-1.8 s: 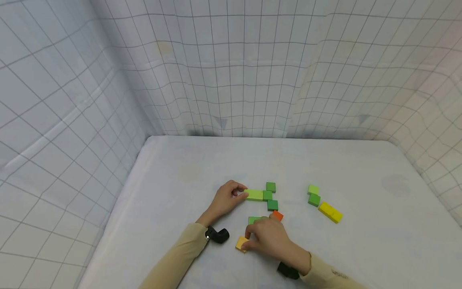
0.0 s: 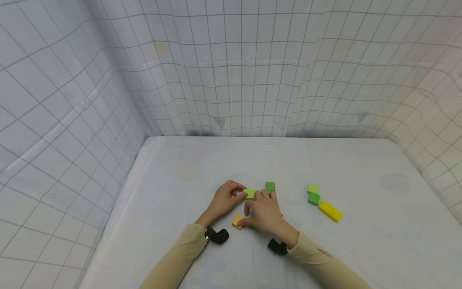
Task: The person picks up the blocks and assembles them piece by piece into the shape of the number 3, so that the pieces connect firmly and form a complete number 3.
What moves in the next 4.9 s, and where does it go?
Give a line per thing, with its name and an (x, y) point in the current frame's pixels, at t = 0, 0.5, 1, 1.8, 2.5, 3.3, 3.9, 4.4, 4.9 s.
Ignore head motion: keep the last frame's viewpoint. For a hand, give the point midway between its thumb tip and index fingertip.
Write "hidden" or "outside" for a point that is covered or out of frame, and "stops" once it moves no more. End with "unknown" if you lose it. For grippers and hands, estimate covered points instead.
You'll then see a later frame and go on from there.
right hand: (236, 222) (235, 221) (236, 221) (235, 223) (236, 222) (237, 222) (241, 214) (297, 185) (301, 191)

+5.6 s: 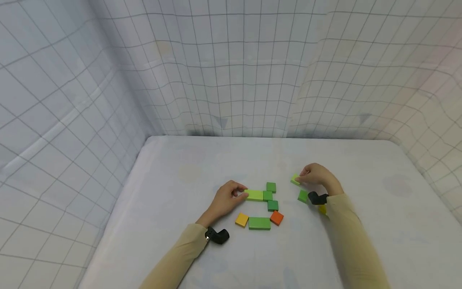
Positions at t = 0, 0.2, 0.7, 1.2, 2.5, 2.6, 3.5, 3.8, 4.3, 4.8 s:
light green square block: (296, 180) (282, 176) (270, 176) stops
yellow rectangular block: (323, 210) (323, 210) (323, 210) (323, 210) (326, 208) (323, 202) (266, 161) (259, 164) (257, 169) (258, 171)
right hand: (291, 180) (280, 176) (268, 176) (266, 179) (320, 202) (318, 198) (263, 160) (253, 162) (251, 167) (252, 168)

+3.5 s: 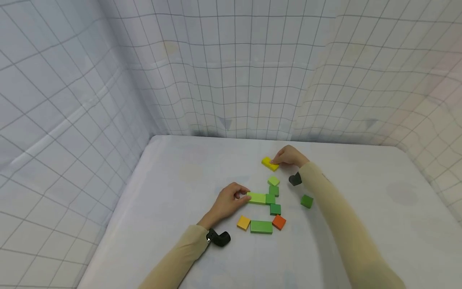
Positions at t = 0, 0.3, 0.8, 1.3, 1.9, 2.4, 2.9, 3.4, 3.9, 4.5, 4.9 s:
yellow rectangular block: (270, 164) (263, 167) (261, 172) stops
green square block: (307, 201) (307, 201) (307, 201) (307, 201) (307, 201) (307, 201) (307, 201) (307, 201) (307, 201) (282, 165) (260, 156)
right hand: (266, 163) (257, 164) (255, 169) (255, 170) (255, 171) (255, 171) (269, 172) (301, 194) (300, 196) (278, 165) (257, 156)

